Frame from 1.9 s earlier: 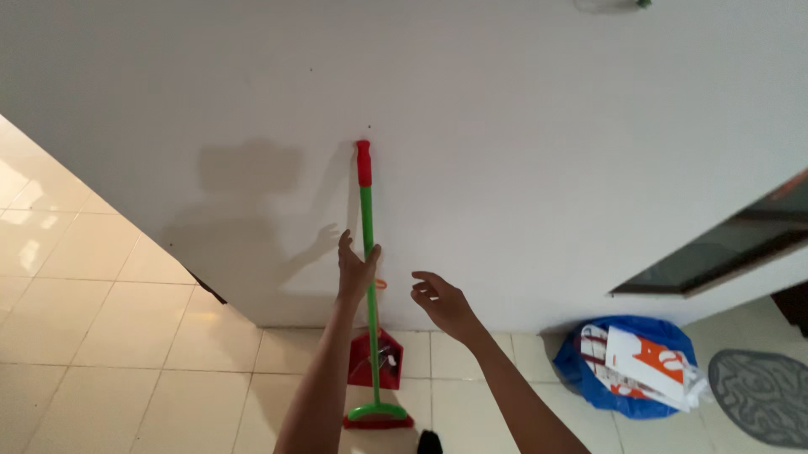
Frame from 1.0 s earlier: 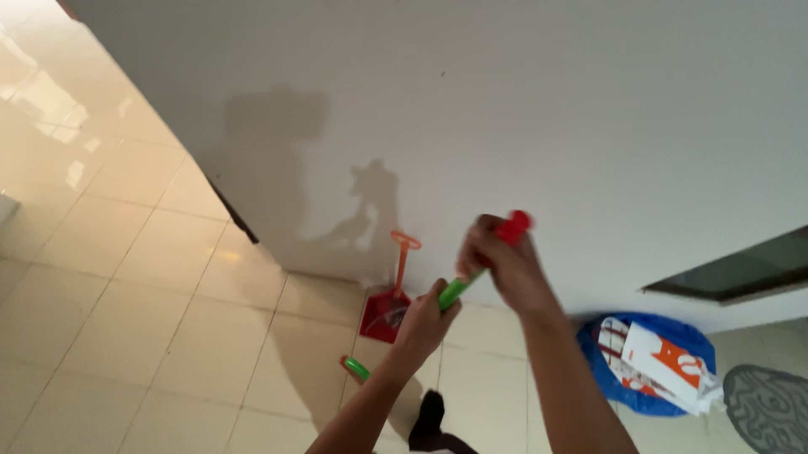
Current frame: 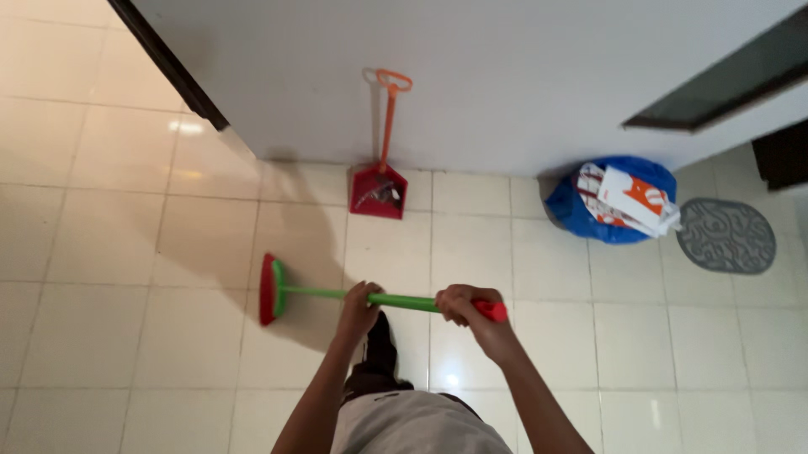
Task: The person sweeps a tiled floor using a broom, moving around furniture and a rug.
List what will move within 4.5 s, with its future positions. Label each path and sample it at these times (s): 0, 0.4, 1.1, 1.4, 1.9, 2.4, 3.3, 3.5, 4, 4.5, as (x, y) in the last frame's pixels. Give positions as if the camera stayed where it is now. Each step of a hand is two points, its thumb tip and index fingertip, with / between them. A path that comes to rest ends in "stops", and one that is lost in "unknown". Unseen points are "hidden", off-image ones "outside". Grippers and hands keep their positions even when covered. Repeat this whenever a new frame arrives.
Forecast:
green broom with red bristles and red grip: (381, 299) (460, 362) (317, 441) outside outside outside outside outside outside outside
left hand: (379, 297)/(381, 294) (454, 346)/(459, 346) (320, 415)/(322, 412) (342, 441)/(350, 433) outside outside outside outside outside outside
right hand: (448, 295)/(467, 317) (554, 424)/(583, 450) (404, 432)/outside outside outside outside outside outside outside outside

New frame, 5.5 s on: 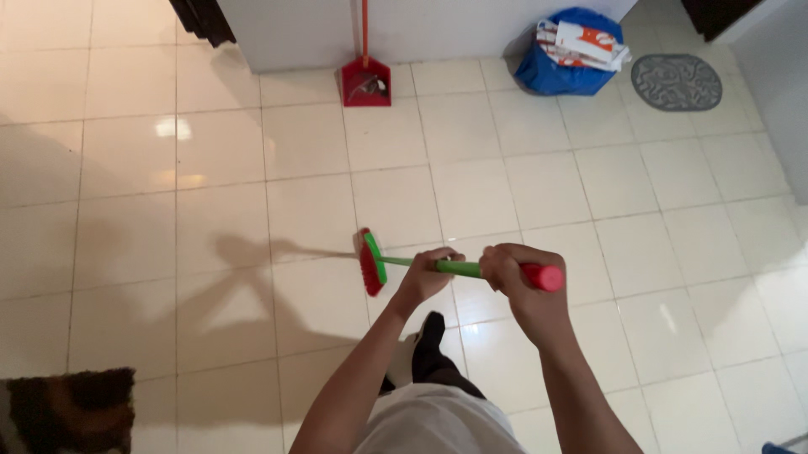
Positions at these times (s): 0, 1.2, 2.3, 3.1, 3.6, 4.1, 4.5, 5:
green broom with red bristles and red grip: (447, 266) (483, 209) (305, 241) (252, 226) (267, 229) (304, 190) (187, 203) (98, 269)
left hand: (454, 266)/(460, 264) (483, 219)/(485, 216) (325, 244)/(328, 243) (286, 226)/(288, 234) (297, 234)/(302, 237) (346, 209)/(350, 202) (229, 211)/(234, 215) (152, 274)/(157, 273)
right hand: (501, 258)/(500, 284) (533, 155)/(542, 189) (327, 203)/(330, 224) (287, 176)/(285, 196) (266, 198)/(271, 220) (274, 183)/(287, 193) (212, 138)/(215, 159) (67, 239)/(74, 256)

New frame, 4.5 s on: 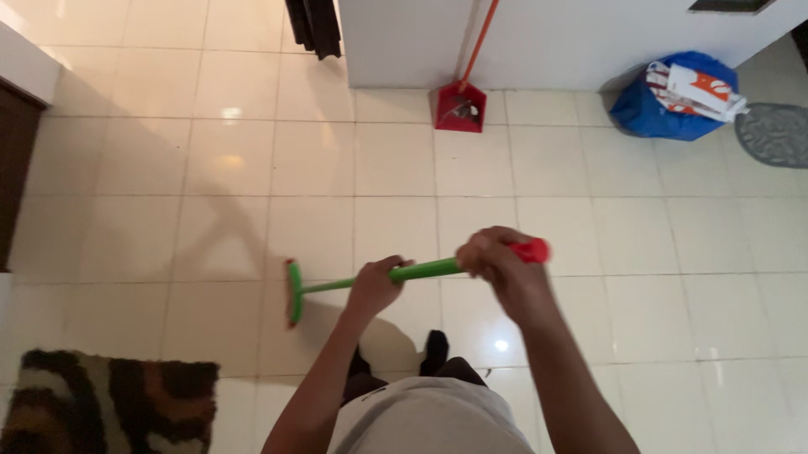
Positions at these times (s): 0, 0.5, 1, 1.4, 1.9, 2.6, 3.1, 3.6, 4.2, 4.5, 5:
green broom with red bristles and red grip: (399, 274) (274, 307) (379, 320) (349, 339) (167, 326) (118, 319) (91, 306) (164, 325) (123, 335) (36, 304) outside
left hand: (407, 270)/(406, 272) (295, 304)/(297, 302) (410, 314)/(411, 312) (378, 339)/(376, 335) (200, 320)/(204, 321) (188, 317)/(198, 314) (147, 305)/(152, 304) (230, 324)/(237, 319) (201, 341)/(206, 333) (110, 300)/(116, 301) (36, 312)/(47, 307)
right hand: (482, 240)/(484, 262) (292, 298)/(292, 312) (363, 356)/(372, 375) (402, 380)/(400, 404) (179, 319)/(175, 334) (62, 343)/(58, 354) (79, 299)/(74, 313) (94, 336)/(95, 357) (72, 364)/(66, 403) (29, 287)/(17, 300) outside

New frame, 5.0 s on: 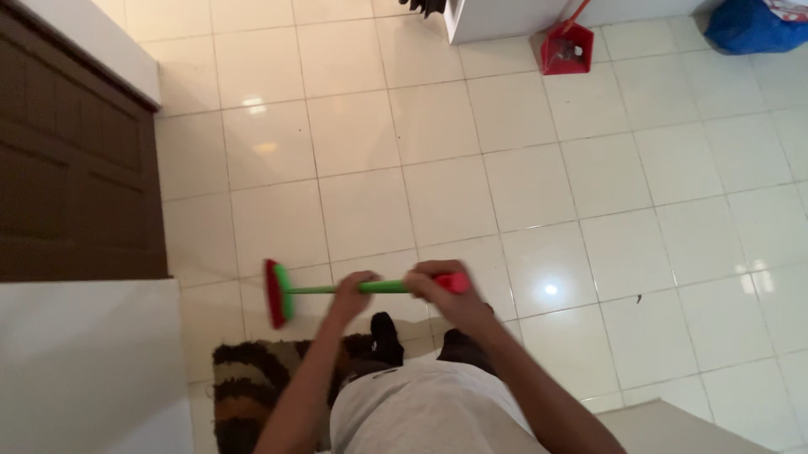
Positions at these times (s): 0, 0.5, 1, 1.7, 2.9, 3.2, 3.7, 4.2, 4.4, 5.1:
green broom with red bristles and red grip: (367, 286) (431, 287) (281, 293) (403, 280) (474, 246) (527, 222) (425, 207) (312, 214) (366, 183) (343, 155)
left hand: (372, 283)/(380, 277) (439, 288)/(449, 284) (289, 295)/(290, 294) (425, 277)/(428, 270) (483, 244)/(479, 250) (539, 227)/(536, 228) (434, 221)/(433, 214) (325, 219)/(329, 220) (385, 198)/(392, 198) (380, 183)/(382, 179)
right hand: (411, 277)/(408, 287) (491, 300)/(482, 313) (317, 274)/(313, 287) (407, 295)/(422, 315) (556, 209)/(560, 241) (562, 213)/(581, 242) (543, 156)/(537, 180) (353, 177)/(349, 196) (413, 134)/(406, 158) (385, 116)/(375, 134)

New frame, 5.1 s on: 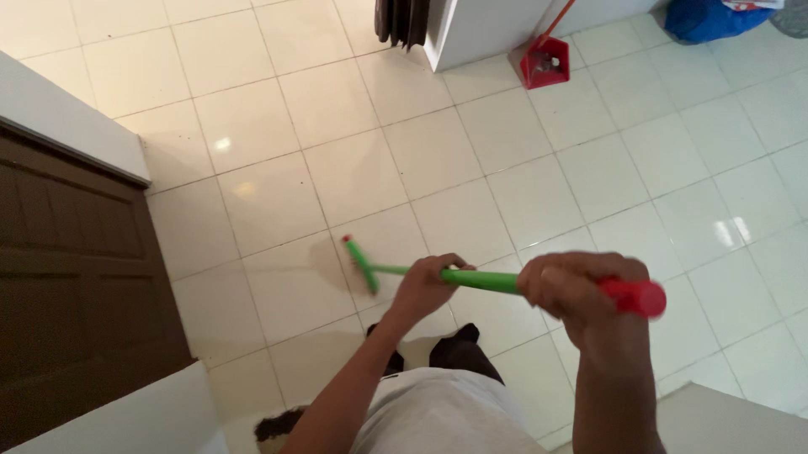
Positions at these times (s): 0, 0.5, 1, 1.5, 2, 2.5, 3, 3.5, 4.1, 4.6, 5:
green broom with red bristles and red grip: (451, 275) (332, 264) (480, 174) (491, 127) (301, 142) (347, 95) (368, 57) (271, 85) (352, 46) outside outside
left hand: (465, 276)/(464, 271) (338, 266)/(337, 266) (488, 183)/(486, 184) (494, 152)/(503, 143) (312, 162)/(312, 162) (375, 120)/(377, 119) (408, 92)/(406, 101) (299, 109)/(295, 114) (377, 85)/(383, 85) (416, 34)/(423, 34) (296, 26)/(306, 22)
right hand: (551, 279)/(541, 296) (385, 239)/(390, 260) (531, 132)/(545, 160) (559, 101)/(555, 109) (357, 86)/(352, 102) (384, 36)/(382, 63) (334, 14)/(347, 22) (333, 24)/(323, 38) outside outside outside

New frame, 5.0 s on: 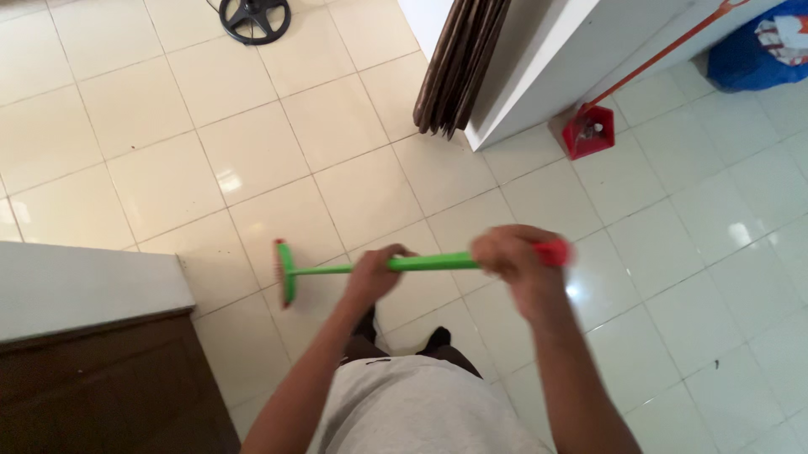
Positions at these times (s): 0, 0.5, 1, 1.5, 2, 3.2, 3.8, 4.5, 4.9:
green broom with red bristles and red grip: (398, 264) (342, 234) (469, 236) (438, 242) (352, 269) (555, 279) (657, 307) (596, 208) (573, 191)
left hand: (400, 266)/(410, 257) (357, 232)/(357, 232) (485, 244)/(485, 244) (458, 241)/(448, 248) (360, 272)/(363, 266) (537, 282)/(528, 281) (636, 305)/(643, 306) (572, 223)/(567, 221) (543, 211)/(554, 212)
right hand: (504, 238)/(505, 265) (392, 225)/(389, 245) (501, 251)/(490, 270) (562, 261)/(561, 296) (407, 240)/(415, 268) (710, 277)/(710, 316) (749, 335)/(752, 362) (764, 209)/(760, 245) (702, 180)/(696, 209)

